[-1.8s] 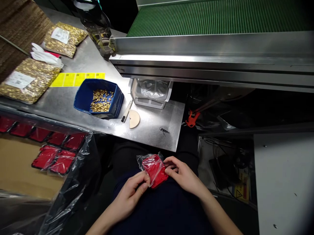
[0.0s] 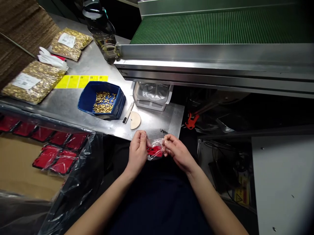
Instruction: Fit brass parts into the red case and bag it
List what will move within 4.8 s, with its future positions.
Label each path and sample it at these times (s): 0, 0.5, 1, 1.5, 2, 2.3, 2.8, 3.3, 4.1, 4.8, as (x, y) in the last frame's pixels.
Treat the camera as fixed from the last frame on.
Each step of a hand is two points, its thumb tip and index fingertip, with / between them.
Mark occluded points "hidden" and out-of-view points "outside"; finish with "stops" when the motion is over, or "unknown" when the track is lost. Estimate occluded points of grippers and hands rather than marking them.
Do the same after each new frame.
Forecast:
red plastic case: (155, 152) (155, 152) (150, 164) (148, 179) (146, 178) (146, 172) (145, 178) (148, 169) (149, 166) (158, 168)
small clear plastic bag: (156, 149) (155, 149) (153, 158) (153, 174) (148, 176) (148, 171) (146, 175) (149, 167) (150, 164) (157, 171)
left hand: (146, 133)/(148, 141) (150, 136)/(155, 138) (154, 161)/(152, 140) (148, 170)/(159, 155) (148, 167)/(157, 165) (154, 190)/(155, 155) (142, 167)/(148, 159) (156, 185)/(146, 148) (151, 159)/(156, 159) (149, 179)/(163, 173)
right hand: (165, 142)/(164, 142) (156, 150)/(158, 149) (170, 142)/(171, 142) (160, 150)/(158, 153) (161, 171)/(152, 168) (155, 165)/(155, 164) (155, 174)/(154, 150) (151, 171)/(154, 174) (151, 182)/(152, 184) (163, 157)/(166, 166)

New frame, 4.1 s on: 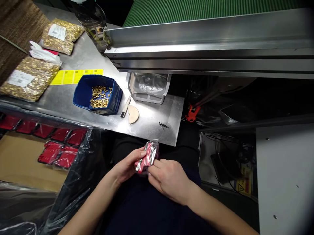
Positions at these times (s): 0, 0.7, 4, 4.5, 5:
red plastic case: (147, 159) (154, 162) hidden hidden hidden
small clear plastic bag: (148, 157) (154, 164) hidden hidden hidden
left hand: (147, 152)/(153, 152) (146, 173)/(159, 166) (106, 98)/(103, 95) (105, 97)/(102, 95) (118, 109)/(122, 113)
right hand: (149, 175)/(150, 177) (160, 150)/(164, 159) unknown

